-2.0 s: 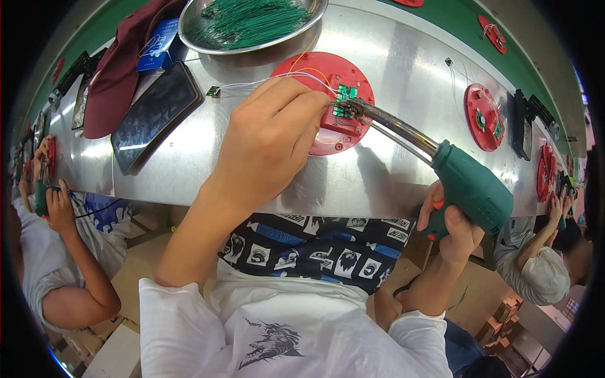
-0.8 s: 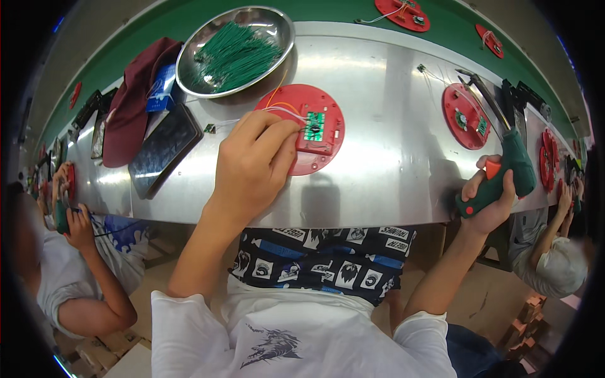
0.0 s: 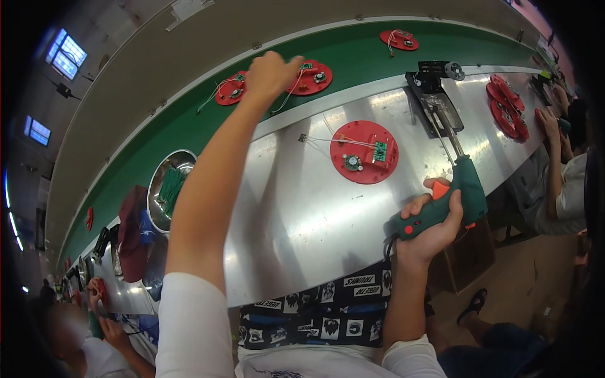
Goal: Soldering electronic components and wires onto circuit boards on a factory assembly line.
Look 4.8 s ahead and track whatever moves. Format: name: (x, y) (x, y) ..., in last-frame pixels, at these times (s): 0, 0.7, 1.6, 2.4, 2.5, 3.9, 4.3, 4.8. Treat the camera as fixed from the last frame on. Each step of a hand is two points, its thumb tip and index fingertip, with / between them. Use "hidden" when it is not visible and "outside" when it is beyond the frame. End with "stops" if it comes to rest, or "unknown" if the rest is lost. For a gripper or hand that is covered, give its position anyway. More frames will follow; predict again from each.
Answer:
green soldering gun: (463, 189) (459, 184) (452, 177) (439, 174) (438, 174) (345, 232) (360, 233) (348, 248)
red disc with circuit board: (308, 77) (195, 121) stops
red disc with circuit board: (233, 88) (251, 223) (231, 238) stops
short green wire: hidden hidden hidden (181, 178) (182, 179) (238, 230) stops
left hand: (295, 65)/(278, 68) (245, 215)/(238, 213) (181, 187)/(182, 179) (179, 183)/(181, 177) (179, 185)/(181, 178) (237, 237)/(234, 233) (237, 236)/(234, 233) (241, 243)/(237, 237)
right hand: (460, 192)/(437, 180) (459, 182)/(434, 173) (451, 176)/(427, 170) (439, 177)/(415, 173) (438, 177)/(414, 173) (339, 259)/(336, 222) (349, 263)/(346, 219) (337, 278)/(335, 237)

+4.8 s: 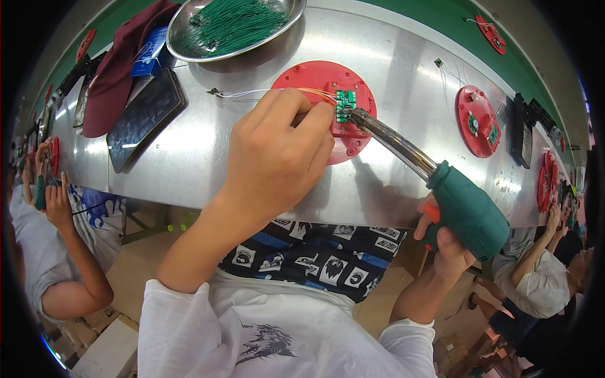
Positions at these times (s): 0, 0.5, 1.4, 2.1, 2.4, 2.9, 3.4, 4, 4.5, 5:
green soldering gun: (465, 208) (467, 198) (466, 197) (504, 174) (506, 177) (529, 209) (521, 215) (521, 203) (522, 202) (479, 209)
red disc with circuit board: (324, 112) (324, 112) (324, 112) (324, 112) (324, 112) (353, 107) outside stops
red disc with circuit board: (477, 121) (477, 121) (477, 121) (477, 121) (477, 121) (477, 121) (471, 123) (314, 103) stops
short green wire: hidden hidden hidden hidden hidden hidden hidden hidden outside (320, 102)
left hand: (320, 126)/(324, 114) (321, 126)/(323, 113) (321, 124)/(321, 112) (318, 125)/(322, 114) (319, 124)/(320, 114) (325, 129)/(363, 83) (463, 117)/(456, 106) (263, 19)/(253, 21) outside (308, 114)/(308, 107)
right hand: (443, 234)/(443, 185) (450, 226)/(450, 175) (444, 225)/(446, 180) (501, 186)/(478, 161) (501, 187)/(477, 168) (527, 210)/(515, 184) (523, 213)/(512, 189) (520, 203)/(511, 183) (519, 203)/(509, 183) (457, 229)/(454, 179)

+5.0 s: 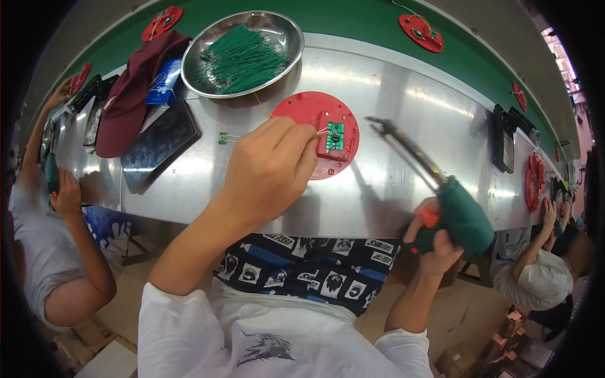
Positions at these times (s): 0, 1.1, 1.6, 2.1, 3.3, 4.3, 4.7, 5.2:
green soldering gun: (460, 215) (458, 198) (463, 196) (459, 208) (467, 205) (497, 203) (505, 203) (496, 196)
red disc with circuit board: (315, 135) (315, 135) (315, 135) (315, 135) (315, 135) (311, 140) (382, 114) (393, 22)
red disc with circuit board: (162, 23) (162, 23) (162, 23) (162, 23) (162, 23) (162, 23) (162, 23) (339, 4)
left hand: (310, 145)/(310, 140) (313, 147)/(310, 144) (311, 142)/(315, 136) (298, 138)/(303, 124) (315, 150)/(322, 139) (337, 161)/(331, 145) (377, 118)/(389, 95) (330, 5)/outside
right hand: (442, 233)/(437, 192) (443, 219)/(433, 184) (452, 215)/(440, 182) (442, 229)/(439, 185) (450, 224)/(441, 190) (494, 177)/(480, 172) (502, 200)/(489, 189) (496, 195)/(482, 188)

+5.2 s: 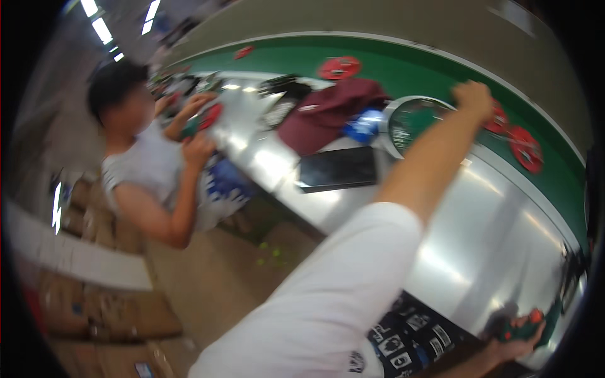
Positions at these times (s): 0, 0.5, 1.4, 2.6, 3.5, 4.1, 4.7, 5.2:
green soldering gun: (541, 323) (538, 314) (542, 318) (542, 317) (533, 325) (493, 320) (511, 308) (525, 310)
red disc with circuit board: (493, 115) (518, 129) (446, 227) stops
short green wire: hidden hidden hidden (435, 122) (451, 211) (449, 229) stops
left hand: (485, 112)/(477, 99) (518, 87)/(511, 90) (445, 132)/(442, 125) (433, 118)/(434, 118) (439, 210)/(444, 205) (441, 231)/(440, 228) stops
right hand: (541, 323)/(535, 313) (544, 309)/(537, 302) (542, 317)/(537, 308) (540, 314)/(535, 305) (522, 337)/(521, 312) (469, 326)/(484, 305) (494, 319)/(499, 297) (514, 318)/(508, 301)

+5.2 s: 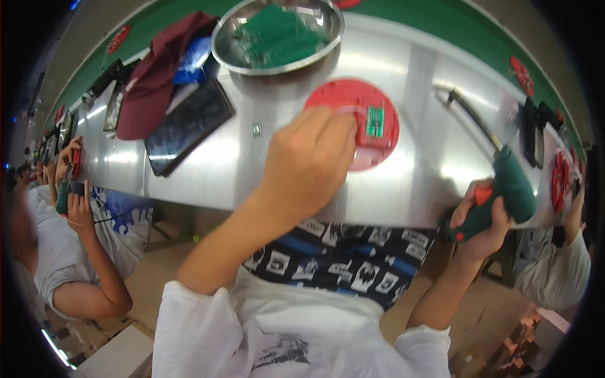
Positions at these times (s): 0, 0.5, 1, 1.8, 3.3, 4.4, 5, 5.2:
green soldering gun: (510, 184) (517, 179) (481, 208) (484, 192) (529, 202) (526, 190) (526, 188) (527, 185)
red disc with circuit board: hidden hidden hidden hidden (403, 87) (366, 102) stops
short green wire: hidden hidden hidden hidden hidden hidden (292, 19) (280, 1)
left hand: (346, 129)/(349, 121) (319, 106)/(327, 97) (355, 126)/(356, 119) (353, 127)/(357, 119) (402, 96)/(406, 57) (338, 40)/(329, 37) (287, 21)/(286, 20) (276, 7)/(276, 5)
right hand: (501, 198)/(482, 180) (509, 195)/(487, 173) (461, 229)/(465, 185) (464, 220)/(462, 183) (526, 197)/(513, 184) (524, 185)/(507, 173) stops

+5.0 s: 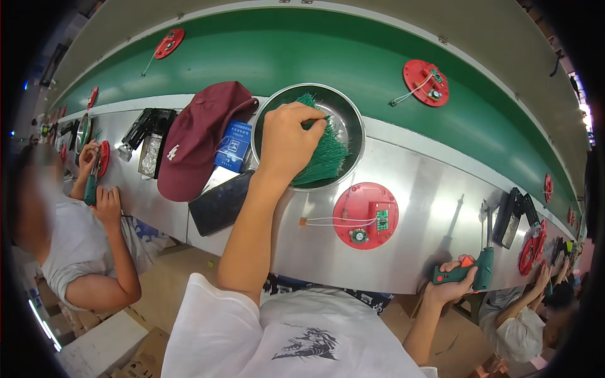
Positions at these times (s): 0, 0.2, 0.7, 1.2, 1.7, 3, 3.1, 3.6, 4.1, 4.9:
green soldering gun: (480, 270) (481, 268) (480, 270) (443, 281) (430, 276) (463, 263) (452, 250) (444, 266) (431, 269) (457, 267)
short green wire: (326, 118) (318, 98) (321, 109) (371, 228) (373, 215) hidden hidden (360, 219) (375, 213) (375, 213)
left hand: (321, 121)/(321, 116) (314, 107)/(314, 100) (315, 109)/(320, 106) (364, 230)/(366, 227) (366, 220)/(366, 219) (372, 226)/(375, 214) (356, 222)/(357, 215) (349, 228)/(354, 222) (364, 219)/(369, 216) (366, 220)/(370, 216)
right hand: (478, 268)/(469, 258) (478, 267)/(469, 257) (477, 267)/(467, 258) (426, 288)/(433, 261) (409, 278)/(414, 267) (453, 265)/(446, 256) (444, 256)/(437, 248) (426, 273)/(437, 251) (413, 278)/(418, 261) (445, 275)/(447, 252)

